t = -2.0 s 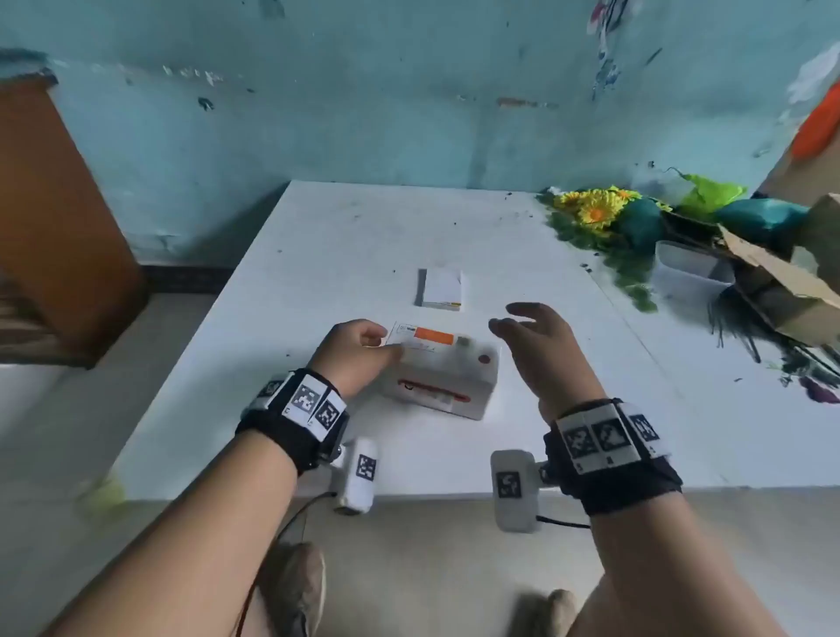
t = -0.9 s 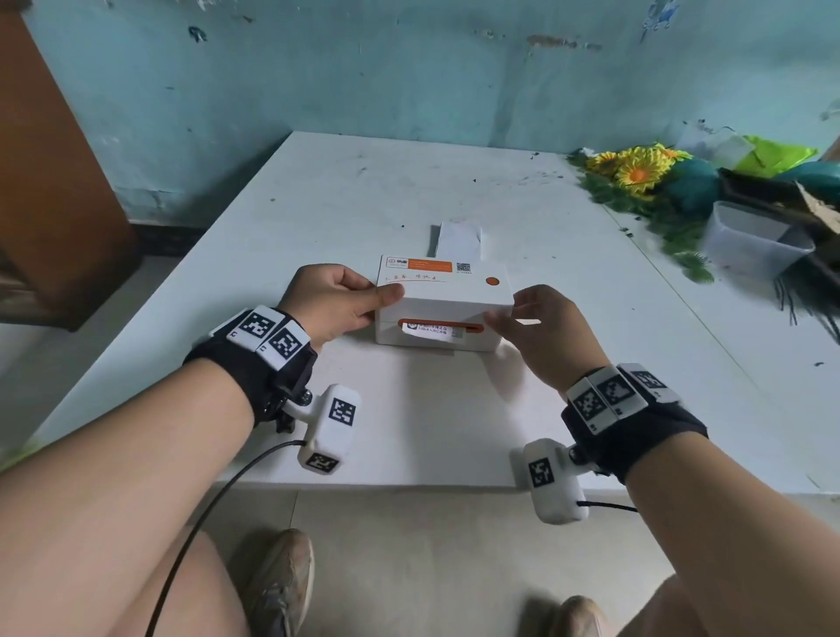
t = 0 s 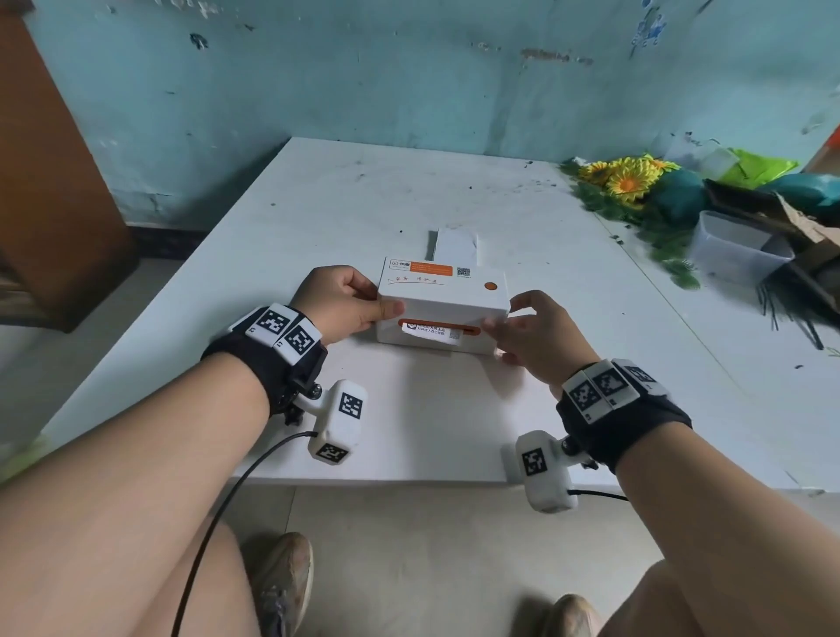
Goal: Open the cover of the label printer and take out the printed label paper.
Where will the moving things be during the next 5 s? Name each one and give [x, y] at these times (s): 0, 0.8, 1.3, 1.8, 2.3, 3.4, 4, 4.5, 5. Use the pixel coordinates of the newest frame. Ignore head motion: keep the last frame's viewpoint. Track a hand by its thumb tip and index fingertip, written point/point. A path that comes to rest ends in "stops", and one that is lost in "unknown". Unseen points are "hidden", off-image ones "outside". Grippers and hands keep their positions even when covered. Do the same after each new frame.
left hand: [402, 309]/[377, 299] [403, 307]/[378, 298] [400, 308]/[380, 299] [404, 309]/[381, 300] [409, 302]/[385, 297] [428, 305]/[384, 284] [415, 245]/[384, 287] [417, 235]/[396, 280] [423, 257]/[395, 314]
right hand: [480, 317]/[503, 314] [486, 320]/[506, 313] [484, 321]/[507, 312] [489, 320]/[508, 314] [489, 311]/[508, 310] [502, 290]/[513, 294] [494, 326]/[497, 304] [495, 325]/[492, 300] [484, 317]/[493, 283]

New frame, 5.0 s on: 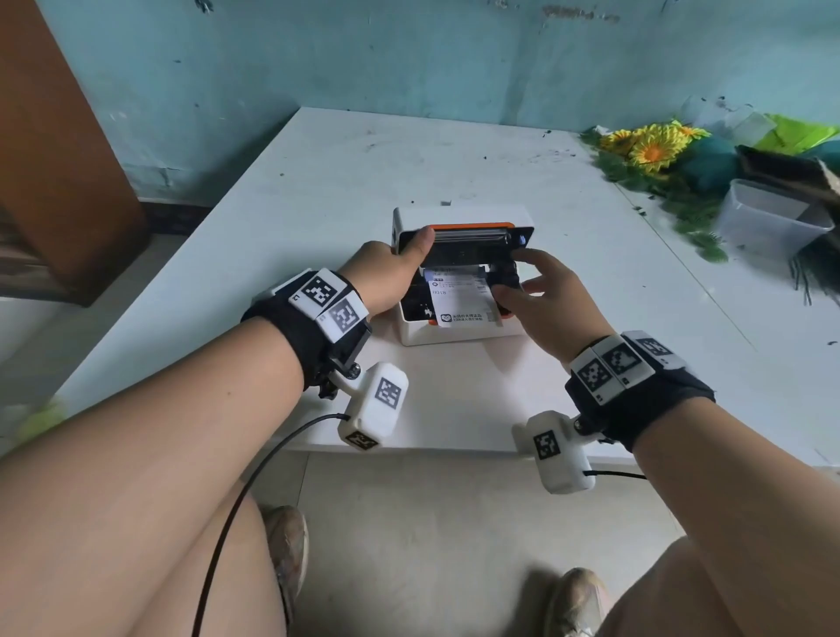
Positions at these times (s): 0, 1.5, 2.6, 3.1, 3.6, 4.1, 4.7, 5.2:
white and orange label printer: [462, 274] [463, 267] [465, 254] [463, 250] [464, 252] [468, 255] [472, 253] [495, 265]
printed label sheet: [461, 296] [461, 296] [460, 281] [462, 281] [453, 277] [454, 284] [468, 288] [529, 212]
left hand: [435, 221]/[405, 282] [451, 295]/[447, 263] [432, 306]/[435, 251] [435, 303]/[435, 251] [435, 306]/[436, 256] [435, 314]/[440, 263] [443, 313]/[439, 261] [504, 181]/[453, 200]
right hand: [498, 285]/[508, 251] [489, 298]/[511, 249] [449, 321]/[452, 276] [447, 320]/[452, 266] [472, 298]/[445, 272] [454, 300]/[443, 286] [474, 279]/[494, 316] [521, 216]/[504, 242]

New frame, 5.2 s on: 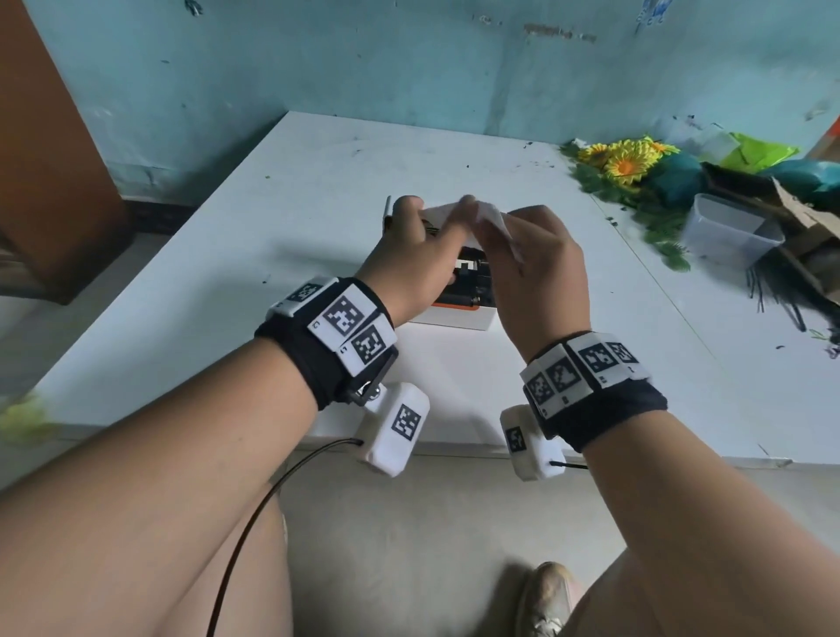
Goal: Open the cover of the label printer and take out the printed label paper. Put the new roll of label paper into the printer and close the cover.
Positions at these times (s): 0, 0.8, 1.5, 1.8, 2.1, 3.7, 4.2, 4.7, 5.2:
white and orange label printer: [457, 273] [457, 273] [457, 273] [457, 273] [457, 273] [529, 247] [547, 241] stops
printed label sheet: [488, 221] [547, 255] [584, 322] [594, 316] stops
stack of blank white label paper: hidden hidden hidden hidden hidden [448, 222] [448, 222] [441, 222] [426, 268]
left hand: [472, 191]/[429, 207] [505, 255]/[517, 243] [523, 319]/[546, 298] [473, 300]/[487, 293] [368, 276]/[373, 281] [422, 249]/[431, 244] [407, 233]/[408, 228] [411, 227]/[419, 226] [394, 258]/[404, 271]
right hand: [488, 223]/[474, 247] [570, 275]/[563, 267] [599, 320]/[629, 334] [583, 309]/[583, 289] [495, 291]/[488, 270] [453, 282]/[480, 261] [476, 253]/[484, 253] [450, 252]/[456, 248] [433, 312]/[441, 285]

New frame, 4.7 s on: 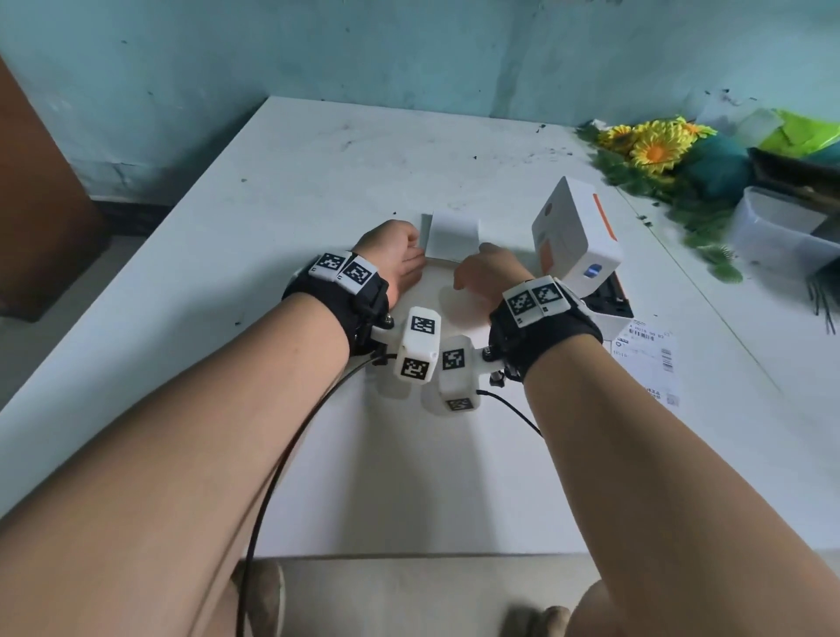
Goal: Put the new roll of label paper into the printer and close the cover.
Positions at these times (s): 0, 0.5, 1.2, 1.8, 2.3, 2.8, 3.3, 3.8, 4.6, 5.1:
white and orange label printer: [581, 257] [581, 257] [581, 257] [581, 257] [577, 255] [573, 259] [525, 294] [514, 305] [502, 332] [470, 340]
stack of blank white label paper: [451, 238] [437, 306] [452, 305] [452, 297] [450, 298] [450, 293] [447, 290] [443, 288] [443, 281] [452, 317]
left hand: [415, 246]/[424, 243] [396, 295]/[409, 307] [403, 297]/[409, 294] [412, 284]/[407, 294] [420, 310]/[406, 299] [420, 305]/[428, 297] [417, 296]/[419, 293] [422, 302]/[421, 295] [417, 274]/[427, 300] [437, 277]/[423, 290]
right hand: [463, 274]/[469, 265] [447, 362]/[456, 324] [480, 305]/[483, 317] [492, 305]/[482, 301] [569, 282]/[580, 288] [571, 254]/[587, 270] [492, 269]/[551, 283] [563, 224]/[557, 306] [554, 369]/[572, 366] [503, 370]/[538, 339]

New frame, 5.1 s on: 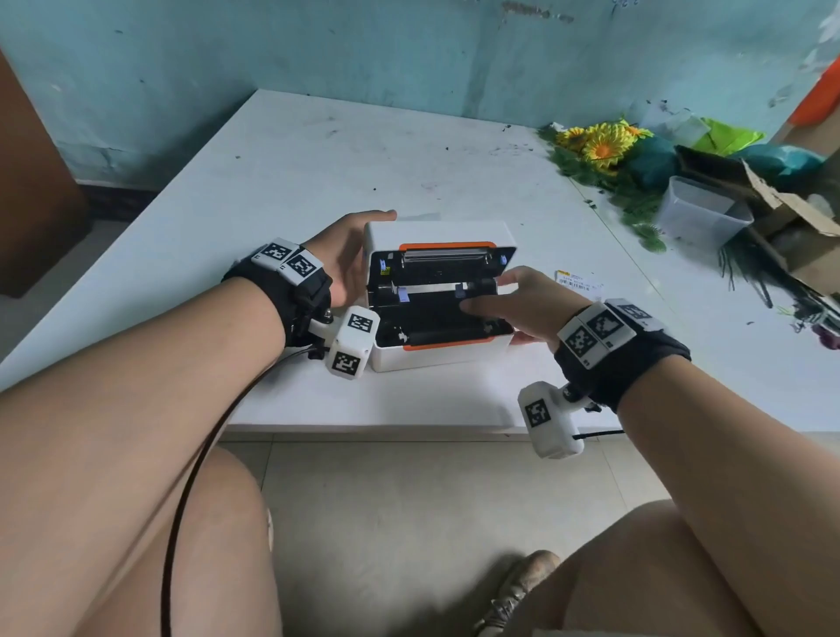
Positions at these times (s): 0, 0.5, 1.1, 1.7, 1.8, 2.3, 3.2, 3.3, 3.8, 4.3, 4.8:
white and orange label printer: [440, 293] [441, 295] [440, 291] [425, 278] stops
stack of blank white label paper: [422, 259] [429, 287] [429, 285] [422, 273] stops
left hand: [409, 219]/[399, 239] [381, 201]/[414, 245] [374, 196]/[408, 239] [384, 200]/[407, 237] [390, 200]/[407, 242] [401, 198]/[398, 230] [399, 202]/[407, 228] [399, 201]/[407, 230] [397, 200]/[406, 231] [398, 200]/[405, 228] [404, 207]/[410, 230]
right hand: [462, 297]/[493, 281] [458, 276]/[452, 278] [450, 258]/[455, 283] [436, 249]/[447, 267] [441, 249]/[454, 269] [439, 252]/[450, 267] [438, 265]/[439, 256] [439, 264]/[439, 256] [438, 267]/[438, 257] stops

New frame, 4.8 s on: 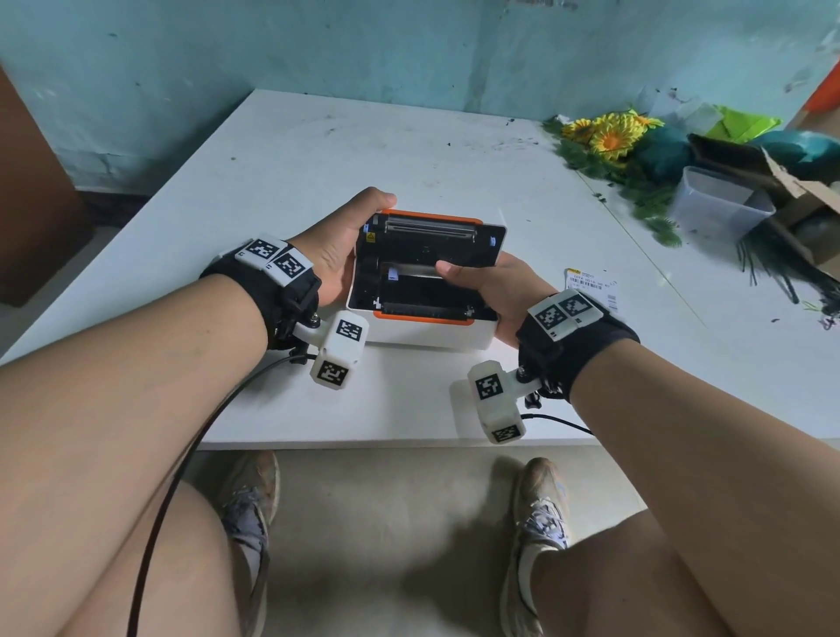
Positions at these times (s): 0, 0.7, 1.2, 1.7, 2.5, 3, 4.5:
left hand: [403, 205]/[410, 229] [403, 205]/[410, 230] [399, 208]/[405, 231] [410, 211]/[403, 236] [408, 210]/[400, 232] [410, 211]/[402, 233] [393, 190]/[386, 241]
right hand: [437, 271]/[438, 256] [452, 229]/[433, 246] [483, 208]/[448, 234] [490, 207]/[437, 243] [487, 210]/[438, 247] [490, 207]/[442, 242] [476, 194]/[450, 243]

